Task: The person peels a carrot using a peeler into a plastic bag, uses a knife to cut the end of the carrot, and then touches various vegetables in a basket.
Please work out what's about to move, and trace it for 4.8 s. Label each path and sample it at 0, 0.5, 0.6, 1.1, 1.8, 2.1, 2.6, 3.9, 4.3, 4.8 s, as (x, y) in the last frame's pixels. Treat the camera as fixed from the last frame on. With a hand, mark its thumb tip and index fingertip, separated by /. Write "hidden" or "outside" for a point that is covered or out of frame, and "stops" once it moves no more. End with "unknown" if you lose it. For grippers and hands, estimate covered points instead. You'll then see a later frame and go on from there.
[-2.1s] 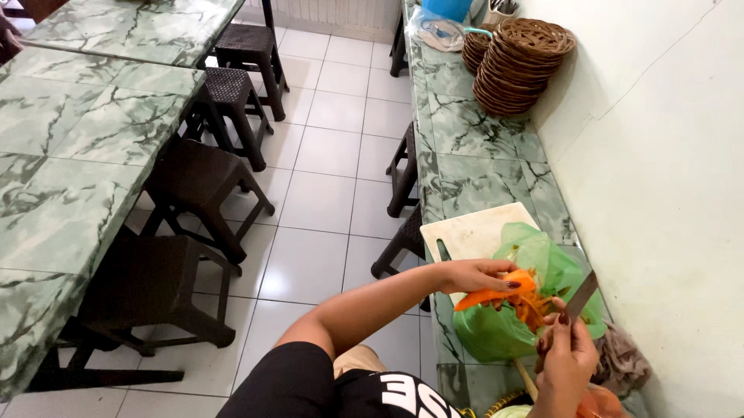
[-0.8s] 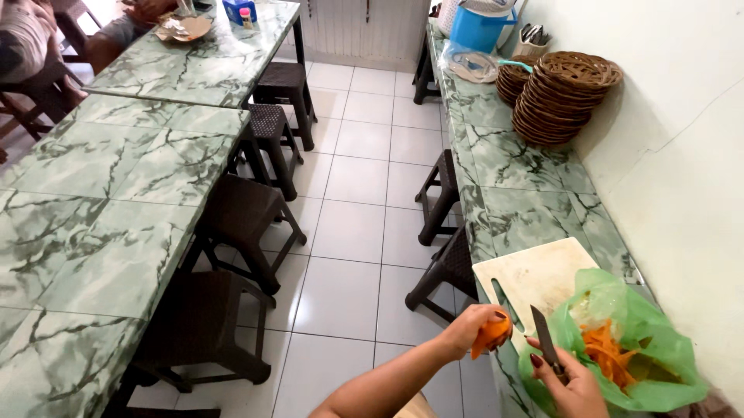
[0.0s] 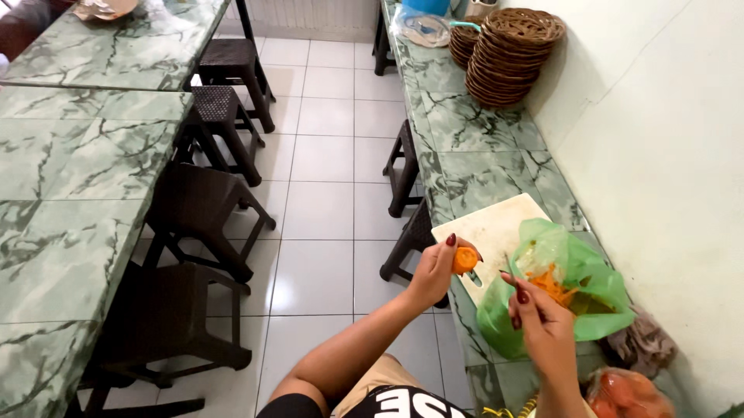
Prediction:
orange carrot: (464, 260) (476, 267) (479, 267) (478, 266) (481, 265) (481, 266) (477, 266) (441, 261) stops
small kitchen knife: (515, 282) (492, 289) (489, 287) (483, 283) (481, 265) (482, 265) (484, 263) (567, 282) (517, 294) (482, 293)
left hand: (450, 238)/(475, 259) (466, 246)/(482, 259) (468, 252)/(484, 255) (470, 252)/(480, 259) (472, 254)/(476, 258) (474, 257)/(473, 258) (478, 258)/(476, 258) (428, 217)/(448, 240) (416, 222)/(454, 227) (414, 220)/(464, 237)
right hand: (521, 293)/(506, 276) (500, 307)/(501, 273) (497, 307)/(499, 272) (490, 304)/(498, 264) (487, 291)/(490, 261) (487, 290)/(489, 262) (487, 287)/(490, 262) (559, 298)/(569, 301) (501, 300)/(500, 282) (465, 295)/(488, 269)

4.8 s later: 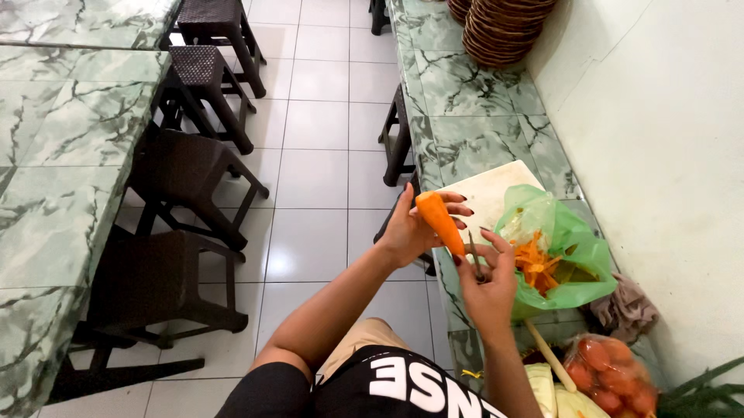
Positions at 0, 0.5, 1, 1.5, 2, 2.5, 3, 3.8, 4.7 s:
orange carrot: (441, 222) (459, 240) (459, 216) (458, 211) (457, 206) (460, 204) (463, 207) (522, 225) (542, 229)
small kitchen knife: (475, 257) (507, 241) (484, 244) (475, 240) (474, 235) (475, 233) (478, 235) (541, 259) (546, 265)
left hand: (408, 181)/(460, 200) (437, 227)/(460, 243) (434, 210)/(447, 229) (433, 211)/(458, 217) (433, 204)/(459, 207) (439, 209)/(459, 203) (448, 213)/(466, 208) (502, 222)/(513, 232) (524, 237)/(536, 232)
right hand: (458, 259)/(483, 233) (496, 252)/(514, 234) (493, 260)/(486, 248) (484, 256)/(478, 250) (483, 253)/(476, 248) (481, 256)/(479, 252) (485, 260)/(489, 252) (550, 282)/(556, 284) (545, 288)/(538, 296)

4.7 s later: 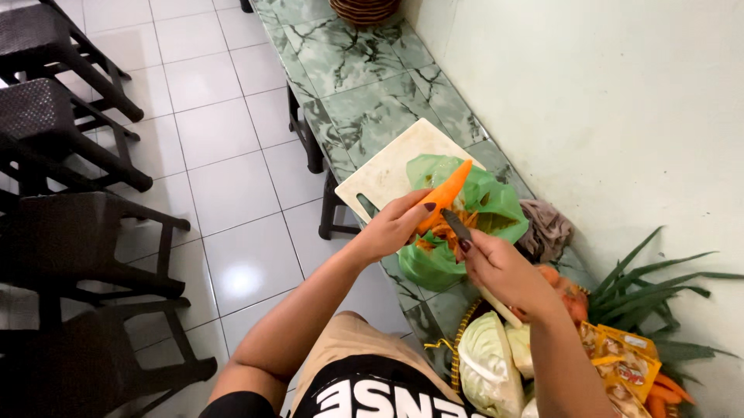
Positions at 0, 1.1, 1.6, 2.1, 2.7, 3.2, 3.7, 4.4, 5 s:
orange carrot: (445, 193) (449, 182) (425, 196) (417, 207) (416, 220) (422, 222) (424, 220) (422, 214) (428, 203)
small kitchen knife: (458, 228) (460, 235) (457, 225) (456, 222) (453, 230) (458, 234) (450, 239) (443, 242) (443, 242)
left hand: (430, 207)/(442, 196) (440, 215)/(444, 176) (405, 176)/(448, 189) (413, 199)/(428, 185) (411, 241)/(448, 182) (418, 245)/(453, 187) (422, 243)/(448, 190) (422, 209)/(429, 189) (422, 199)/(425, 186)
right hand: (463, 250)/(460, 260) (462, 250)/(462, 262) (462, 249)/(456, 259) (461, 246)/(460, 252) (460, 255)/(457, 267) (465, 256)/(456, 261) (456, 259)/(458, 273) (447, 261)/(443, 277) (450, 255)/(449, 268)

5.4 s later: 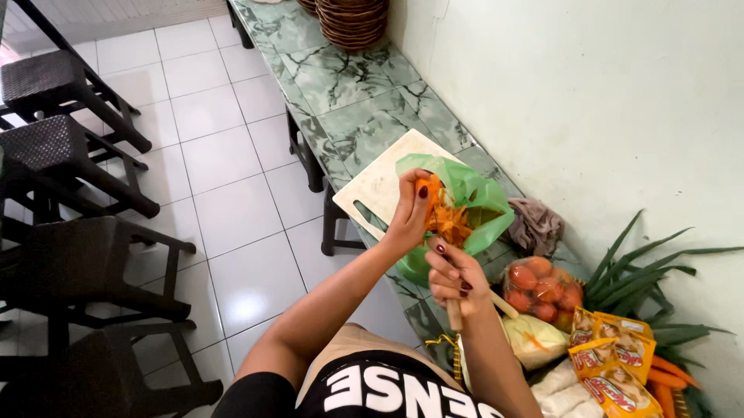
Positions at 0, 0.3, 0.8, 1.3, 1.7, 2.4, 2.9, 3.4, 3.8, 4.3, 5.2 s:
orange carrot: (429, 199) (425, 206) (427, 220) (432, 245) (428, 248) (428, 243) (434, 246) (422, 244) (422, 243) (431, 225) (431, 226)
small kitchen knife: (443, 246) (454, 240) (473, 231) (455, 239) (447, 237) (445, 226) (474, 211) (436, 231) (437, 229) (446, 233) (441, 226)
left hand: (424, 189)/(426, 177) (418, 180)/(424, 168) (424, 189)/(451, 187) (434, 215)/(462, 216) (432, 213)/(456, 219) (429, 211)/(446, 220) (435, 226)/(449, 225) (426, 249)/(442, 198) (429, 248)/(440, 202) (422, 244)/(439, 202) (421, 247)/(436, 213)
right hand: (444, 241)/(445, 250) (459, 233)/(457, 240) (481, 237)/(457, 241) (462, 253)/(466, 220) (459, 253)/(458, 221) (452, 239)/(451, 213) (474, 226)/(474, 201) (449, 253)/(447, 221) (451, 248)/(446, 218) (459, 253)/(453, 224) (457, 246)/(454, 215)

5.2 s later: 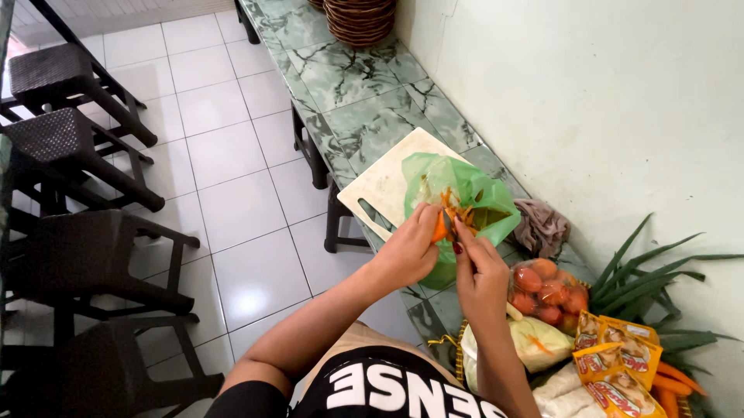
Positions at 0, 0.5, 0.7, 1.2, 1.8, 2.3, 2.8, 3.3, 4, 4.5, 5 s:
orange carrot: (439, 228) (434, 234) (426, 236) (424, 238) (432, 234) (427, 237) (430, 241) (511, 277) outside hidden hidden
small kitchen knife: (450, 228) (481, 212) (458, 230) (438, 238) (446, 234) (461, 223) (462, 249) (519, 317) outside outside outside
left hand: (429, 248)/(445, 215) (428, 251)/(440, 225) (423, 251)/(427, 232) (421, 245)/(427, 220) (423, 244)/(431, 223) (431, 247)/(432, 225) (433, 231)/(441, 228) (502, 266)/(516, 254) (539, 309)/(549, 322) (550, 330)/(556, 342) (561, 344)/(567, 354)
right hand: (466, 248)/(464, 217) (488, 236)/(482, 200) (464, 250)/(463, 216) (446, 256)/(443, 222) (449, 245)/(445, 227) (455, 235)/(458, 224) (459, 255)/(468, 231) (504, 313)/(504, 290) outside outside outside

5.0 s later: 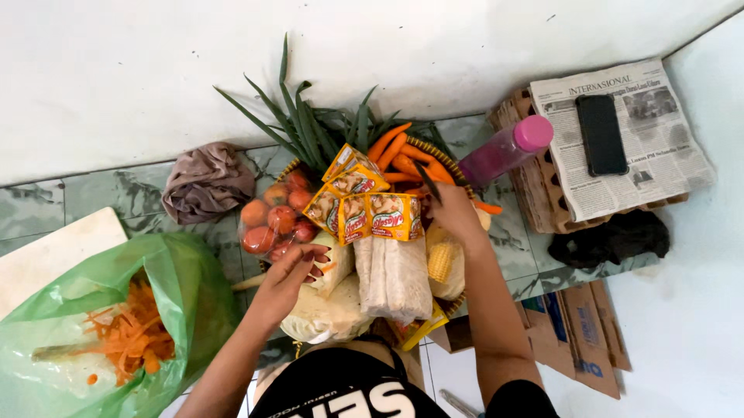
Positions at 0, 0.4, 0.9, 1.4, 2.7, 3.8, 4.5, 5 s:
small kitchen knife: (429, 183) hidden hidden hidden (437, 147) (197, 300) outside (71, 408)
orange carrot: hidden hidden hidden hidden hidden (151, 293) (34, 363) (48, 364)
left hand: (310, 259)/(324, 252) (301, 263)/(316, 256) (296, 268)/(311, 260) (303, 271)/(317, 263) (294, 268)/(309, 262) (149, 334)/(146, 281) (39, 400)/(40, 360) (59, 395)/(45, 363)
right hand: (432, 199)/(426, 190) (416, 192)/(422, 187) (408, 197)/(413, 186) (406, 183)/(408, 180) (424, 168)/(427, 153) (211, 302)/(174, 281) (133, 402)/outside (114, 392)/(42, 409)

